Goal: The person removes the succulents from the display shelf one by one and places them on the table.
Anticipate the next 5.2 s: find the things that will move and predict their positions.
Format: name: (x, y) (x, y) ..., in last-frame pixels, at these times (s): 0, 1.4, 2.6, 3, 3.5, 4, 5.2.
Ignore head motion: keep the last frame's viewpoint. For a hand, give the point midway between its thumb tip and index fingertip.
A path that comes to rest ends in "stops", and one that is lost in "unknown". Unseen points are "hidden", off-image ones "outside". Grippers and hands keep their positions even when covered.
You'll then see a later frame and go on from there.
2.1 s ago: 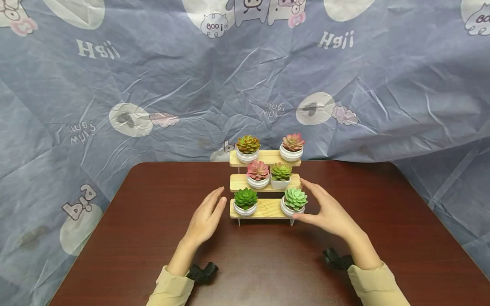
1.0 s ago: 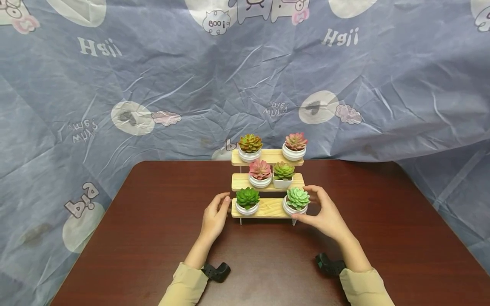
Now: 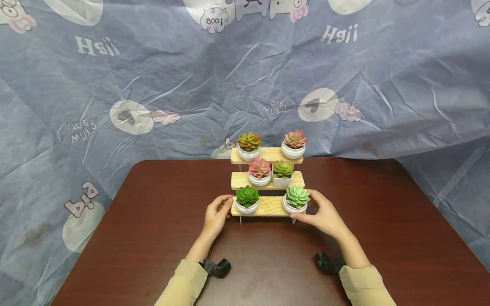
pale green succulent in round white pot: (296, 201) (285, 204) (265, 221) (259, 226) (255, 232) (253, 236) (248, 242)
right hand: (302, 203) (290, 210) (267, 224) (263, 229) (259, 235) (256, 238) (252, 246)

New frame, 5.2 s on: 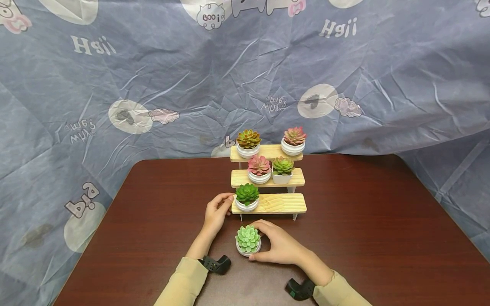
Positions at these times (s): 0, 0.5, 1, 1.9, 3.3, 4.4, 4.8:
right hand: (252, 244) (252, 244) (253, 244) (256, 236) (263, 218) (264, 204) (258, 200)

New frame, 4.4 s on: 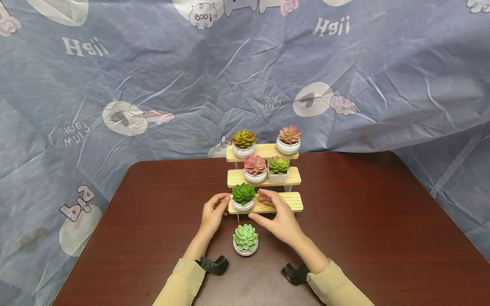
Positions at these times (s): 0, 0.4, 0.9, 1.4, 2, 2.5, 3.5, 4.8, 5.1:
dark green succulent in round white pot: (243, 197) (243, 197) (243, 197) (243, 197) (246, 199) (249, 202) (256, 209) (269, 224) (271, 228)
right hand: (260, 203) (254, 200) (253, 200) (251, 200) (252, 200) (254, 204) (260, 211) (274, 225) (274, 228)

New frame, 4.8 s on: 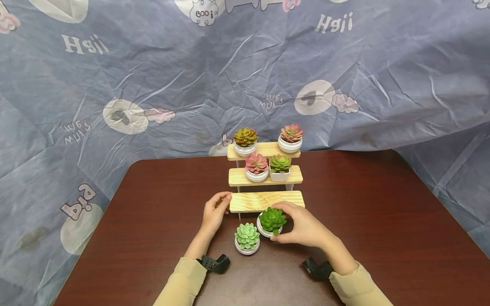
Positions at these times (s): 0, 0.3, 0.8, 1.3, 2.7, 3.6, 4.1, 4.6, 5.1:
dark green succulent in round white pot: (271, 223) (272, 227) (277, 231) (274, 234) stops
right hand: (276, 224) (276, 227) (281, 233) (278, 238) (278, 235) (284, 227) (288, 210) (293, 196) (299, 183)

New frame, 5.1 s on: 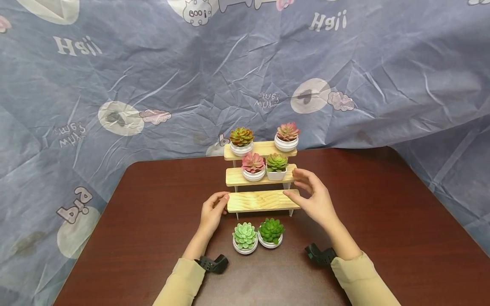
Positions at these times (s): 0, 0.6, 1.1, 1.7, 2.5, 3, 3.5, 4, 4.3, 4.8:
yellow-green succulent in square white pot: (276, 167) (276, 167) (276, 167) (277, 166) (283, 168) (287, 172) (289, 179) (292, 187) (293, 191) (296, 196)
right hand: (296, 182) (294, 169) (288, 167) (285, 166) (291, 168) (295, 174) (298, 181) (301, 189) (302, 193) (304, 199)

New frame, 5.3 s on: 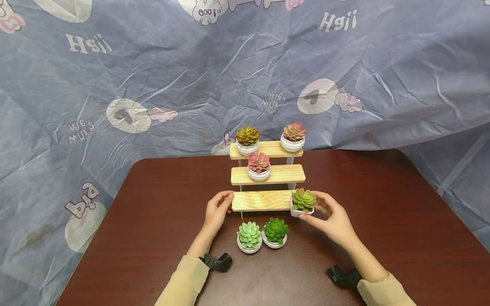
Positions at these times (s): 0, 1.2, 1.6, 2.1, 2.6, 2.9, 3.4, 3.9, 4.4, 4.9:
yellow-green succulent in square white pot: (302, 203) (306, 217) (306, 221) (305, 224) (304, 227) stops
right hand: (311, 205) (314, 219) (313, 223) (312, 226) (311, 228) (310, 229) (310, 231) (310, 231) (310, 231) (313, 227)

